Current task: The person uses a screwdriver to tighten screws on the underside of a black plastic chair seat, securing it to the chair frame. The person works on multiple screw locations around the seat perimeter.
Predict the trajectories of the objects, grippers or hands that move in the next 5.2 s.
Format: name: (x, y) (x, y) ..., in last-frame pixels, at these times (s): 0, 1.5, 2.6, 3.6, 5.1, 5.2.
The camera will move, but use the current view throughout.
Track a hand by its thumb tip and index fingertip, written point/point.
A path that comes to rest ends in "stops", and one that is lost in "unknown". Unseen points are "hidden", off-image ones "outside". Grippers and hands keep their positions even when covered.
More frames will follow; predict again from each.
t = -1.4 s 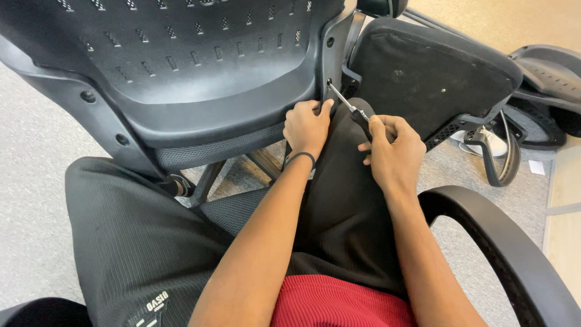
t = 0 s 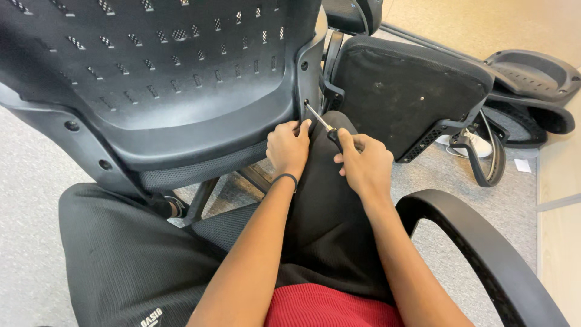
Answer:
black-handled screwdriver: (332, 134) (330, 69) (322, 71) (339, 56) (352, 44) (349, 44)
black office chair with perforated plastic back: (186, 100) (203, 95) (198, 97) (229, 108) (234, 113) (232, 113)
left hand: (309, 122)/(302, 129) (287, 97)/(302, 123) (290, 122)/(289, 119) (264, 114)/(295, 122) stops
right hand: (340, 131)/(339, 142) (304, 102)/(324, 97) (306, 89)/(320, 86) (327, 72)/(328, 60) (336, 51)/(342, 53) (332, 53)/(339, 53)

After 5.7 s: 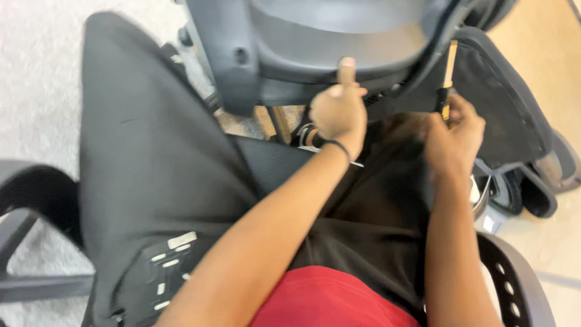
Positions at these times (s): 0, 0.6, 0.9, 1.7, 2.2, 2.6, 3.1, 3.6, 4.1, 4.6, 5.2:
black-handled screwdriver: (446, 91) (435, 113) (439, 111) (442, 109) (437, 111) (439, 112) (443, 112) (444, 113) (440, 114) (435, 112) (436, 110)
black office chair with perforated plastic back: (331, 27) (311, 3) outside stops
left hand: (348, 59)/(362, 90) (421, 70)/(404, 73) stops
right hand: (430, 118)/(441, 97) (430, 136)/(445, 124) (429, 135)/(448, 121) (438, 133)/(447, 124) (435, 132)/(444, 124) (421, 142)/(444, 124) (423, 143)/(441, 127) (425, 142)/(441, 128) (442, 135)/(449, 124) (433, 121)/(436, 116) (431, 123)/(446, 109)

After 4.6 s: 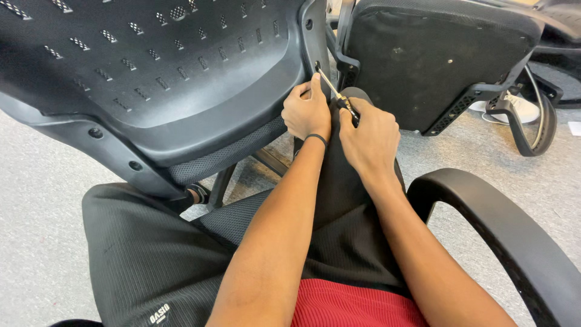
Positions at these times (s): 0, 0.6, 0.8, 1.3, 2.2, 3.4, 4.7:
black-handled screwdriver: (342, 103) (339, 101) (339, 101) (341, 104) (352, 112) (352, 125) (330, 126)
left hand: (317, 74)/(312, 86) (317, 74)/(313, 85) (316, 74)/(312, 85) (320, 79)/(314, 87) (315, 104)/(305, 102) (343, 117)/(359, 122) (307, 104)/(320, 124)
right hand: (345, 111)/(348, 103) (342, 115)/(349, 94) (341, 112)/(348, 93) (345, 105)/(352, 109) (371, 131)/(400, 117) (379, 116)/(373, 131) (334, 160)/(351, 144)

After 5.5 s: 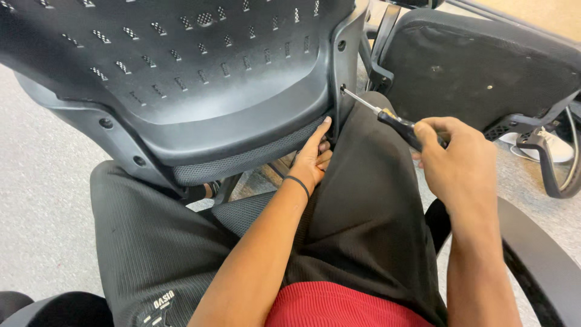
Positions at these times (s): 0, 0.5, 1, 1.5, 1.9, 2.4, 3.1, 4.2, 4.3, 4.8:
black-handled screwdriver: (389, 118) (372, 125) (376, 126) (379, 126) (385, 120) (387, 119) (381, 123) (390, 128) (379, 136) (376, 138)
left hand: (326, 117)/(317, 141) (325, 117)/(317, 145) (328, 138)/(322, 146) (329, 137)/(328, 147) (327, 136)/(329, 145) (329, 136)/(328, 147) (327, 136)/(333, 146) (336, 106)/(333, 106) (335, 104)/(321, 95) (339, 107)/(326, 77)
right hand: (418, 126)/(425, 120) (417, 129)/(397, 140) (389, 131)/(399, 148) (392, 159)/(400, 136) (407, 128)/(414, 131) (396, 129)/(426, 106) (386, 141)/(413, 129) (383, 141)/(386, 159) (377, 144)/(380, 161) (375, 149)/(379, 163)

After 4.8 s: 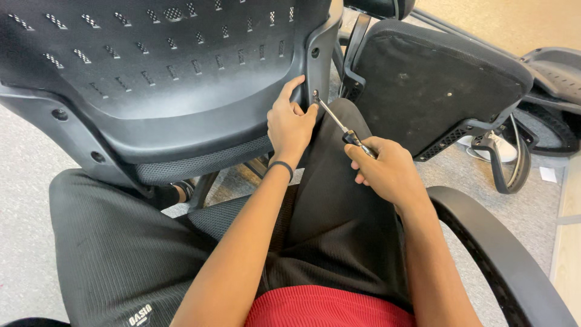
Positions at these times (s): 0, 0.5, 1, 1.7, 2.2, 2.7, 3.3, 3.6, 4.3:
black-handled screwdriver: (350, 137) (336, 134) (332, 136) (331, 138) (330, 138) (332, 140) (333, 139) (334, 133) (340, 135)
left hand: (315, 108)/(302, 77) (311, 104)/(314, 116) (317, 101)/(325, 107) (318, 101)/(324, 107) (318, 99)/(324, 103) (319, 103)/(324, 110) (315, 96)/(325, 107) (328, 121)/(336, 128) (332, 125)/(336, 130)
right hand: (349, 148)/(354, 162) (341, 144)/(339, 157) (331, 147)/(334, 158) (332, 176)/(356, 175) (331, 178)/(352, 175) (331, 177)/(348, 177) (348, 147)/(341, 146) (341, 148)/(339, 152) (339, 152)/(350, 151)

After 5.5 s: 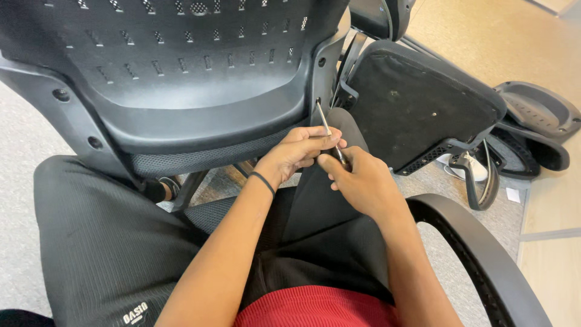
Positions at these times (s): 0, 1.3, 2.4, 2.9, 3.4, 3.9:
black-handled screwdriver: (334, 145) (348, 139) (347, 136) (349, 131) (340, 134) (340, 138)
left hand: (336, 136)/(339, 139) (343, 130)/(344, 136) (342, 123)/(348, 134) (343, 123)/(347, 138) (336, 124)/(350, 135) (337, 126)/(343, 144)
right hand: (325, 163)/(341, 165) (341, 152)/(359, 136) (349, 138)/(365, 128) (355, 139)/(367, 139) (350, 140)/(364, 130) (349, 139)/(365, 131)

